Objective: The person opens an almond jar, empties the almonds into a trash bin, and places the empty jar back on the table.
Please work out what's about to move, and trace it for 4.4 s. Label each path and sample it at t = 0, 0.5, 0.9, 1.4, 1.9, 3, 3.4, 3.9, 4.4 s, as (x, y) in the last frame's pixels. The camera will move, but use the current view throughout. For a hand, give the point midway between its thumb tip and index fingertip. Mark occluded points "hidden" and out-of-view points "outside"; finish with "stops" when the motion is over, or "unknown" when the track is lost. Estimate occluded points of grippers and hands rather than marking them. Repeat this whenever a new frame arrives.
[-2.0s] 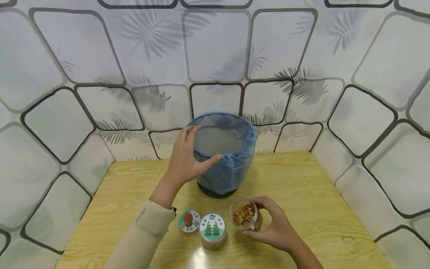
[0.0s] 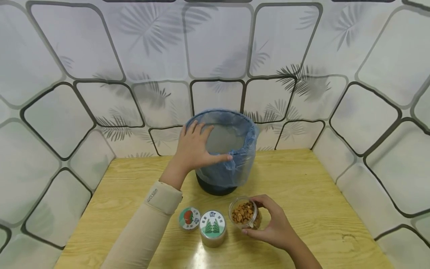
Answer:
clear plastic almond jar: (245, 214) (244, 214) (244, 214) (244, 214) (245, 212) (245, 209) (244, 209) (245, 208) (246, 205)

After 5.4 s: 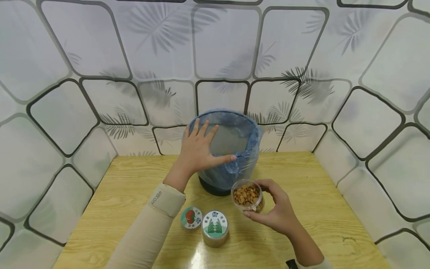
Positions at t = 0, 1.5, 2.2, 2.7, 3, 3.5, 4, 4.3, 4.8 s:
clear plastic almond jar: (247, 197) (250, 184) (255, 174) (256, 170) (258, 165) (260, 160) (262, 153) (261, 150) (261, 144)
right hand: (249, 197) (252, 185) (256, 176) (258, 171) (258, 167) (262, 161) (262, 153) (262, 151) (261, 146)

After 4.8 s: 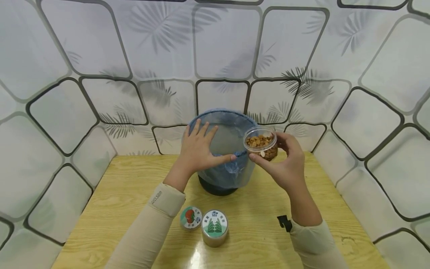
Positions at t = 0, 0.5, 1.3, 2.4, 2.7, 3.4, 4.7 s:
clear plastic almond jar: (261, 144) (259, 139) (259, 132) (256, 126) stops
right hand: (261, 146) (259, 140) (258, 133) (255, 126) stops

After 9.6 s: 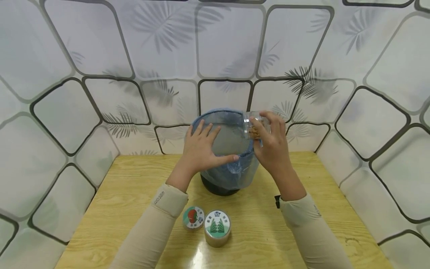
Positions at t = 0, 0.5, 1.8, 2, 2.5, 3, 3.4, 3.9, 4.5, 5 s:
clear plastic almond jar: (257, 126) (254, 125) (248, 124) (246, 124) (246, 124) (248, 124) (253, 124) (265, 128) (277, 140) (286, 151)
right hand: (255, 127) (255, 126) (250, 128) (250, 127) (250, 123) (250, 124) (257, 126) (267, 128) (276, 138) (285, 151)

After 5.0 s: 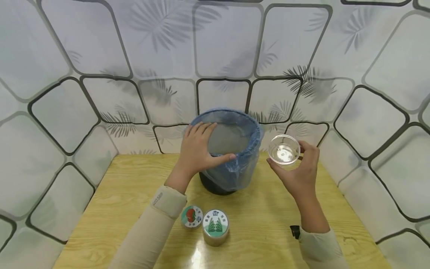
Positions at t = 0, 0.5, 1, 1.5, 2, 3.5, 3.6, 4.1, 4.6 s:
clear plastic almond jar: (284, 151) (283, 161) (276, 170) (271, 181) (267, 193) (265, 203) stops
left hand: (225, 138) (219, 138) (207, 140) (196, 150) (193, 163) (202, 192) (203, 193) (205, 196) (206, 198)
right hand: (283, 151) (282, 161) (275, 170) (270, 177) (264, 191) (264, 202) (265, 202) (266, 201) (263, 197)

